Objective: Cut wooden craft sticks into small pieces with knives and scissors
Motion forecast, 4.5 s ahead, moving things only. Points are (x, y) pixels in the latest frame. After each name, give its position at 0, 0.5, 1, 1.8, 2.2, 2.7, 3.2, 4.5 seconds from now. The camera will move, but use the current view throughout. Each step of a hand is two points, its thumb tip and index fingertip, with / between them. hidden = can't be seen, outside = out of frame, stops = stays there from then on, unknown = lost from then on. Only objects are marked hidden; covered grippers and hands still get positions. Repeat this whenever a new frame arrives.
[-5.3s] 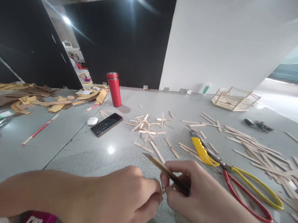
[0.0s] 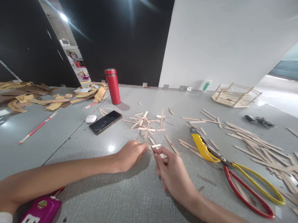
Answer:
wooden craft stick: (154, 146) (153, 144) (151, 143) (149, 139) (156, 134) (161, 144) (162, 146) (163, 161)
slim metal craft knife: (155, 159) (155, 157) (156, 158) (161, 156) (177, 152) (172, 150) (172, 150) (173, 144)
left hand: (150, 156)/(151, 148) (150, 155)/(150, 146) (147, 153)/(146, 145) (147, 148)/(146, 144) (146, 137)/(145, 149) (146, 148)/(146, 163) (147, 149)/(147, 165) (155, 159)/(152, 165)
right hand: (155, 154)/(151, 154) (155, 156)/(151, 150) (154, 165)/(149, 157) (159, 162)/(157, 163) (171, 147)/(172, 151) (168, 148)/(169, 150) (168, 147)/(172, 139) (177, 156)/(169, 156)

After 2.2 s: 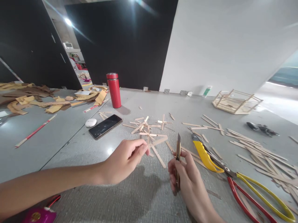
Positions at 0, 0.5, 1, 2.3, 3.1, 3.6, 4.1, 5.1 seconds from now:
wooden craft stick: (157, 142) (163, 155) (164, 158) (165, 170) (156, 188) (159, 185) (159, 187) (157, 181)
slim metal craft knife: (178, 161) (174, 159) (173, 159) (174, 152) (177, 166) stops
yellow utility knife: (205, 155) (205, 155) (205, 155) (205, 155) (204, 163) (207, 159) (209, 156) (195, 195)
left hand: (147, 145)/(146, 158) (148, 160)/(148, 176) (149, 161)/(149, 178) (156, 169)/(152, 175) (151, 172)/(157, 178) (148, 215)/(165, 196) (148, 209)/(164, 197) (148, 206)/(164, 191)
right hand: (173, 156)/(174, 159) (170, 157)/(171, 159) (170, 156)/(173, 147) (179, 165)/(170, 164) (210, 149)/(191, 149) unknown

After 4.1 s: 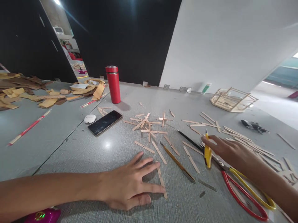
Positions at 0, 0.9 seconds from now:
yellow utility knife: (208, 152) (196, 190)
right hand: (220, 140)/(206, 142) (161, 169)/(166, 176)

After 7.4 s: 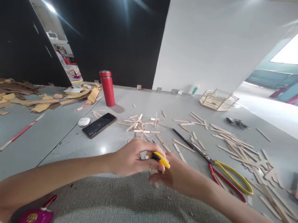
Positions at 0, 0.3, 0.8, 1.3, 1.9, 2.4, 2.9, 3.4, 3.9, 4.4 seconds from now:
yellow utility knife: (159, 159) (161, 155) (169, 154) (171, 159) (170, 161) (173, 162) (173, 161) (175, 164) (173, 162) (173, 168)
black pen: (183, 139) (177, 132) (212, 110) (201, 126) (232, 118) (208, 125) (211, 125) (216, 125) (264, 115) (203, 133)
left hand: (167, 169)/(170, 165) (171, 164)/(170, 162) (179, 164)/(171, 162) (181, 171)/(174, 168) (181, 176)/(172, 169) (182, 176)/(175, 172) (183, 179)/(176, 172) (187, 181)/(178, 175) (185, 180)/(179, 176) (185, 184)/(178, 176)
right hand: (154, 169)/(157, 163) (174, 132)/(175, 129) (196, 89)/(207, 119) (185, 105)/(211, 135) (185, 105)/(213, 143) (188, 103)/(213, 139) unknown

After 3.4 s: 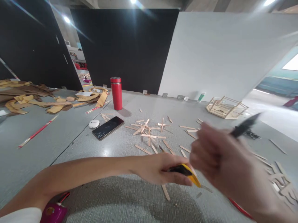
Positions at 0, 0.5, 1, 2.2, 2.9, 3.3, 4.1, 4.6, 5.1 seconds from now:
wooden craft stick: (165, 189) (165, 189) (165, 189) (165, 189) (159, 194) (154, 175) stops
yellow utility knife: (185, 172) (183, 169) (183, 175) (241, 157) (239, 201) (191, 174) (189, 176) stops
black pen: (228, 136) (273, 130) (216, 143) (181, 164) stops
left hand: (198, 189)/(188, 182) (196, 188)/(190, 184) (197, 191)/(189, 183) (191, 151)/(172, 114) (153, 211)/(161, 206) (144, 220)/(162, 191) (146, 207)/(159, 184) unknown
right hand: (202, 122)/(228, 156) (207, 121)/(233, 155) (201, 120)/(229, 156) (192, 162)/(190, 162) (189, 168)/(191, 171) (159, 164)/(164, 174) (156, 167)/(161, 176) (156, 166)/(163, 178) (155, 163)/(162, 177)

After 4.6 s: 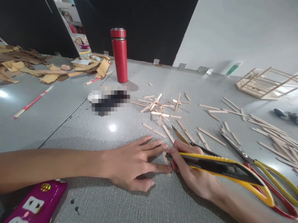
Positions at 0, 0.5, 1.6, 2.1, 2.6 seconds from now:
yellow utility knife: (221, 170) (220, 172) hidden (218, 175) (229, 180)

